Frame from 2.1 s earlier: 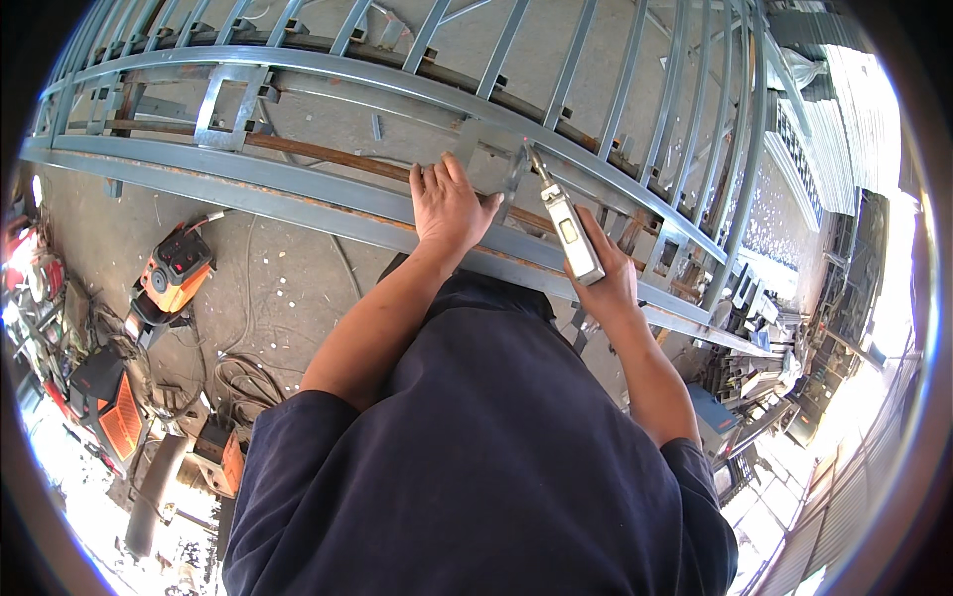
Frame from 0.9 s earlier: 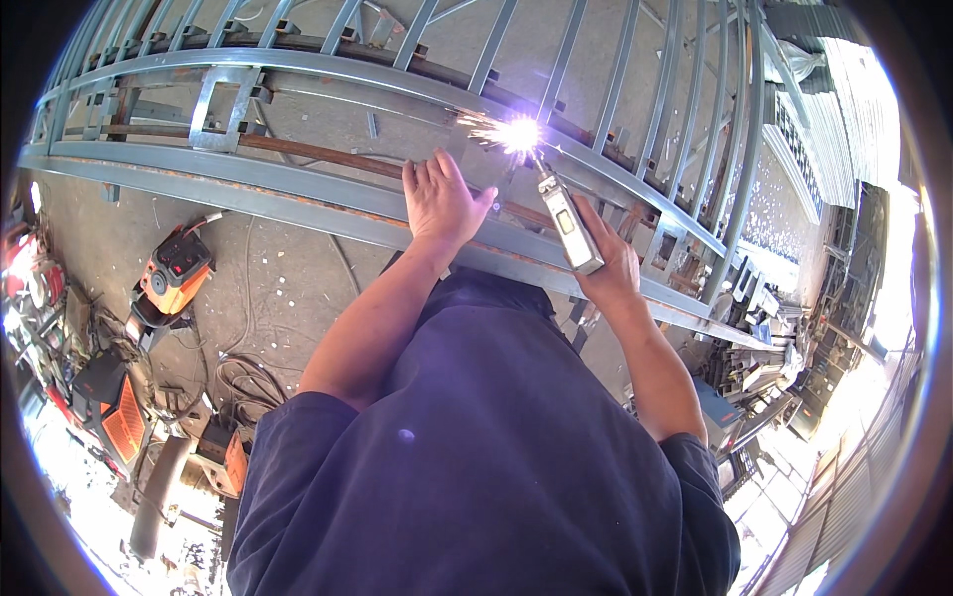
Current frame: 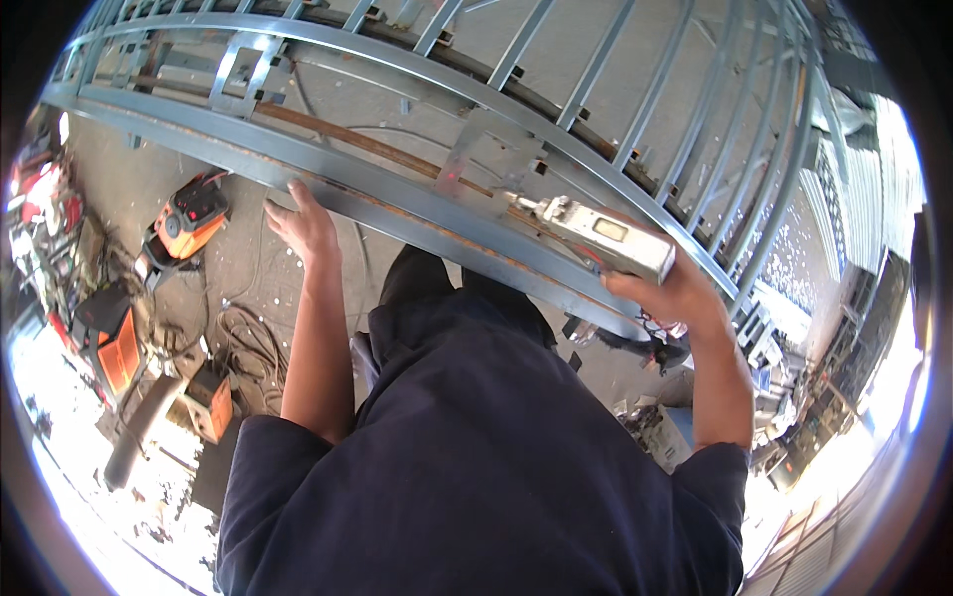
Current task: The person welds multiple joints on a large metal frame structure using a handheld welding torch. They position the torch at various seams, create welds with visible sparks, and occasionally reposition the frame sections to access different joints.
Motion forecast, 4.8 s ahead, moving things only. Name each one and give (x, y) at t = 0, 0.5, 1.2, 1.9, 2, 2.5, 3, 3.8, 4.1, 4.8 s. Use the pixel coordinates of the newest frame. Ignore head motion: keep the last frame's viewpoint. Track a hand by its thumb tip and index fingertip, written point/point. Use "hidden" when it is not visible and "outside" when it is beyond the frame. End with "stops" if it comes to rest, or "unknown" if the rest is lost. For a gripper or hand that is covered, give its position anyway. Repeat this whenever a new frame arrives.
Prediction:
silver handheld welding torch: (608, 237) (548, 188) (550, 186) (555, 187) (555, 187) (598, 206) (599, 223) (602, 224) (605, 226) (638, 232)
black wrapped welding cable: (633, 346) (636, 318) (635, 317) (639, 316) (640, 316) (649, 325) (656, 332) (658, 332) (658, 332) (649, 344)
left hand: (293, 181)/(265, 200) (294, 183)/(312, 193) (294, 179)/(315, 192) (291, 183)/(310, 198) (292, 182)/(311, 198) (292, 181)/(309, 196) (290, 181)/(309, 196) (290, 182)/(311, 197) (289, 182)/(309, 199) (289, 179)/(310, 190)
right hand: (609, 284)/(599, 222) (556, 229)/(535, 204) (556, 228)/(534, 204) (560, 232)/(542, 203) (560, 232)/(542, 205) (607, 253)/(589, 224) (607, 263)/(593, 240) (609, 264)/(592, 238) (610, 266)/(592, 239) (641, 280)/(631, 254)

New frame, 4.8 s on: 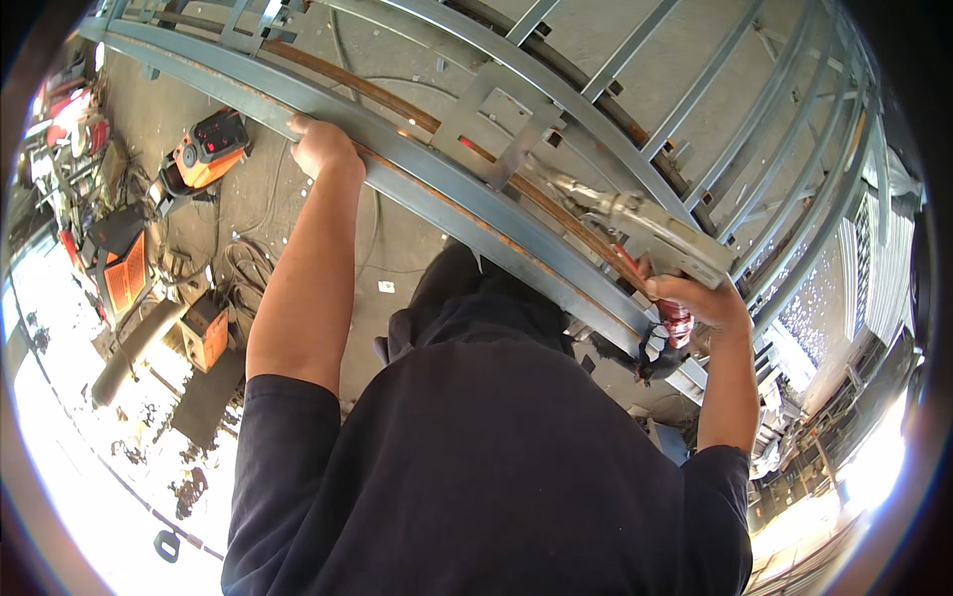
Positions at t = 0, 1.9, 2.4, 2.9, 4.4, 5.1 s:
silver handheld welding torch: (658, 234) hidden hidden hidden (742, 182) (745, 184)
black wrapped welding cable: (643, 365) (673, 433) (693, 510) (716, 467) (775, 336) (775, 334)
left hand: (290, 117)/(314, 132) (576, 422)/(574, 418) (586, 460)/(582, 459) (635, 392)/(643, 361) (665, 102)/(643, 99) (664, 102)/(642, 96)

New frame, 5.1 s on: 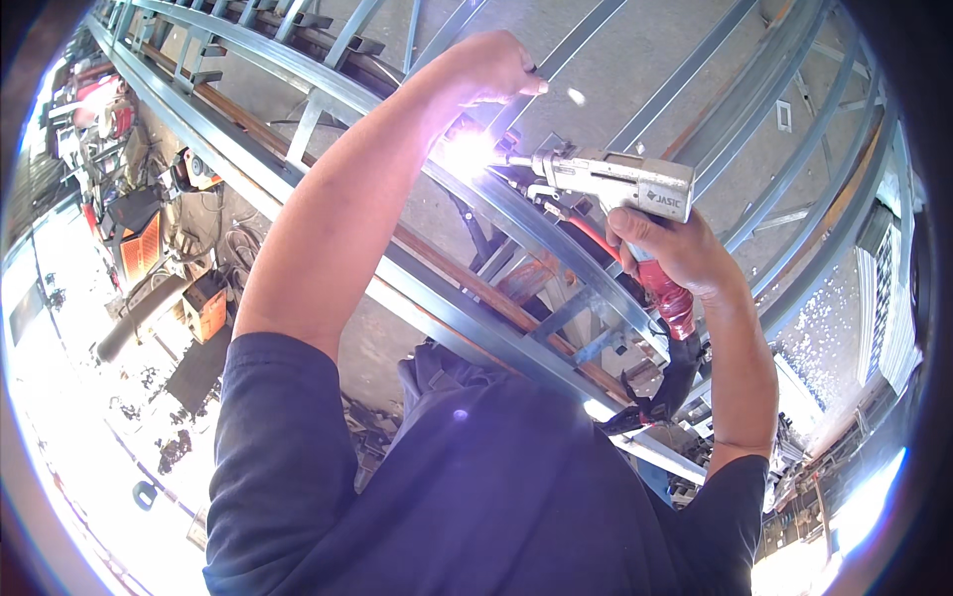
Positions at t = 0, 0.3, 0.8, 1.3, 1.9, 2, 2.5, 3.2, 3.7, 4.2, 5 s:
silver handheld welding torch: (628, 183) (631, 186) (637, 191) (688, 255) (676, 256) (678, 258) (679, 260) (686, 264) (721, 318) (708, 312) (710, 315)
black wrapped welding cable: (658, 405) (658, 409) (660, 411) (675, 426) (674, 426) (675, 427) (675, 429) (676, 432) (682, 453) stops
left hand: (544, 91)/(521, 89) (547, 92)/(522, 84) (546, 92)/(523, 82) (584, 92)/(569, 60) (602, 152)/(592, 126) (599, 150)/(589, 126) (602, 150)/(588, 118) (602, 152)/(591, 121) (657, 194)/(638, 166) (648, 199)/(635, 169) (647, 197)/(638, 175)
right hand: (609, 213)/(599, 198) (611, 219)/(602, 193) (615, 226)/(607, 197) (679, 292)/(668, 257) (666, 295)/(655, 265) (668, 295)/(656, 264) (668, 297)/(657, 255) (671, 302)/(662, 271) (712, 352)/(700, 327) (701, 345)/(688, 321) (700, 344)/(690, 321)

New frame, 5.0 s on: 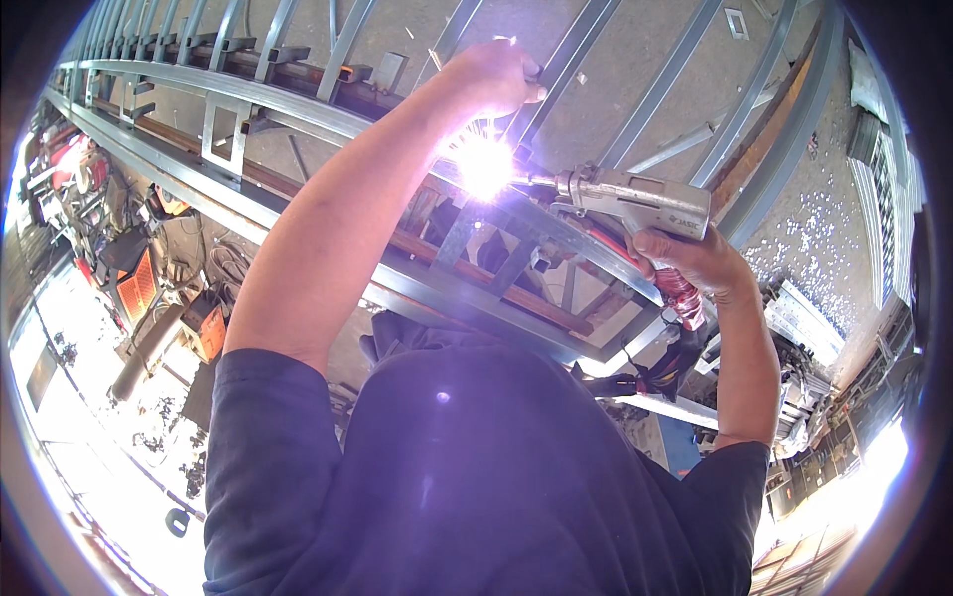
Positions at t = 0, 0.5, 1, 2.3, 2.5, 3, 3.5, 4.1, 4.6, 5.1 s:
silver handheld welding torch: (643, 203) (648, 208) (652, 211) (599, 378) (524, 341) (490, 302) (499, 299) (502, 299) (507, 301) (543, 346)
black wrapped welding cable: (646, 383) (647, 383) (647, 387) (547, 459) (520, 423) (495, 395) (497, 392) (500, 395) (502, 397) (508, 424)
left hand: (539, 94)/(531, 77) (541, 95)/(530, 74) (540, 92)/(529, 73) (469, 227)/(457, 183) (468, 230)/(465, 192) stops
right hand: (634, 239)/(623, 218) (638, 249)/(621, 204) (640, 252)/(626, 207) (578, 403)/(618, 356) (525, 367)/(543, 317) (494, 332)/(505, 278) (500, 327)/(513, 276) (499, 326)/(518, 275) (505, 329)/(521, 279) (536, 374)/(564, 330)

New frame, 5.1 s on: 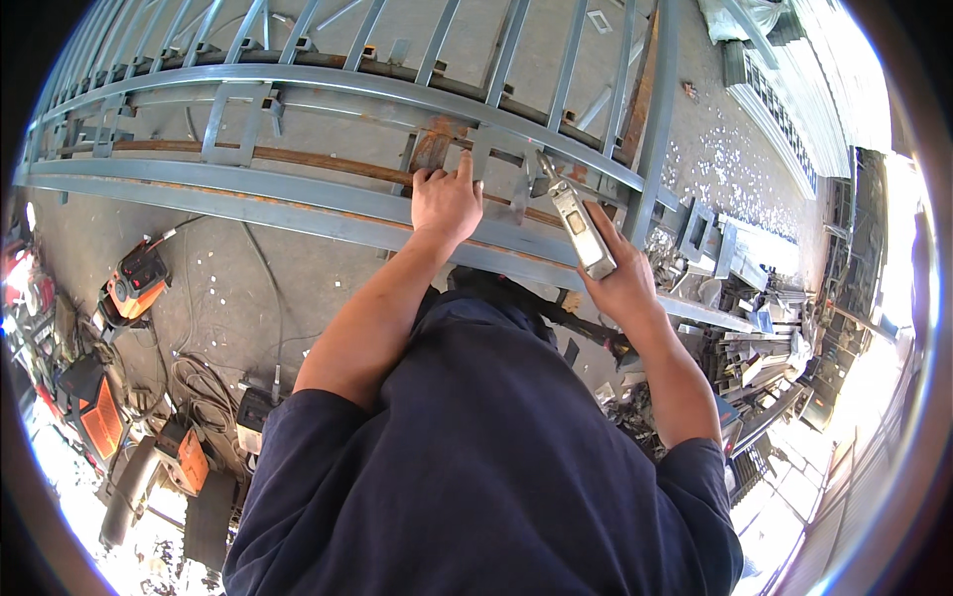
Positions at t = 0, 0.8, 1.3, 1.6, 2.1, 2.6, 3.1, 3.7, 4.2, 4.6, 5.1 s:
silver handheld welding torch: (581, 228) (573, 221) (577, 222) (578, 223) (660, 236) (595, 208) (557, 186) (558, 183) (561, 185) (567, 186) (614, 201)
black wrapped welding cable: (584, 328) (579, 322) (581, 323) (581, 323) (607, 338) (628, 299) (626, 290) (627, 289) (628, 292) (630, 292) (640, 295)
left hand: (476, 184)/(464, 153) (476, 184)/(465, 156) (476, 183)/(467, 156) (476, 184)/(464, 154) (454, 177)/(434, 143) (351, 179)/(323, 166) (349, 183)/(322, 170) (347, 185)/(323, 170) stops
right hand: (584, 265)/(592, 199) (577, 253)/(582, 193) (578, 253)/(587, 193) (578, 253)/(588, 193) (640, 276)/(652, 221) (616, 249)/(590, 215) (578, 220)/(550, 192) (579, 220)/(548, 194) (582, 223)/(552, 193) (585, 224)/(556, 195) (631, 241)/(612, 223)

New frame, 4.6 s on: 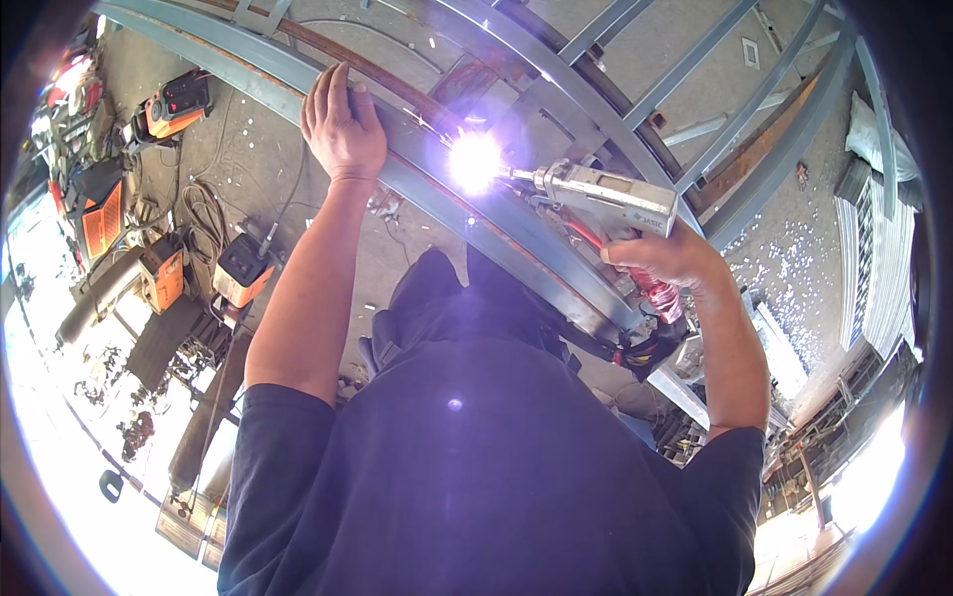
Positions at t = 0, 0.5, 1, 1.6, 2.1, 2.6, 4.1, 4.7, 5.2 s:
silver handheld welding torch: (612, 197) (657, 243) (645, 243) (647, 247) (650, 251) (706, 268) (653, 448) (665, 416) (695, 366)
black wrapped welding cable: (610, 353) (620, 360) (622, 360) (624, 362) (625, 363) (620, 369) (603, 418) (607, 405) (607, 391)
right hand: (607, 251)/(596, 199) (647, 298)/(641, 264) (641, 300)/(632, 263) (641, 300)/(631, 253) (642, 304)/(633, 253) (685, 320)/(682, 267) (626, 440)/(637, 433) (642, 410)/(649, 404) (671, 363)/(672, 358)

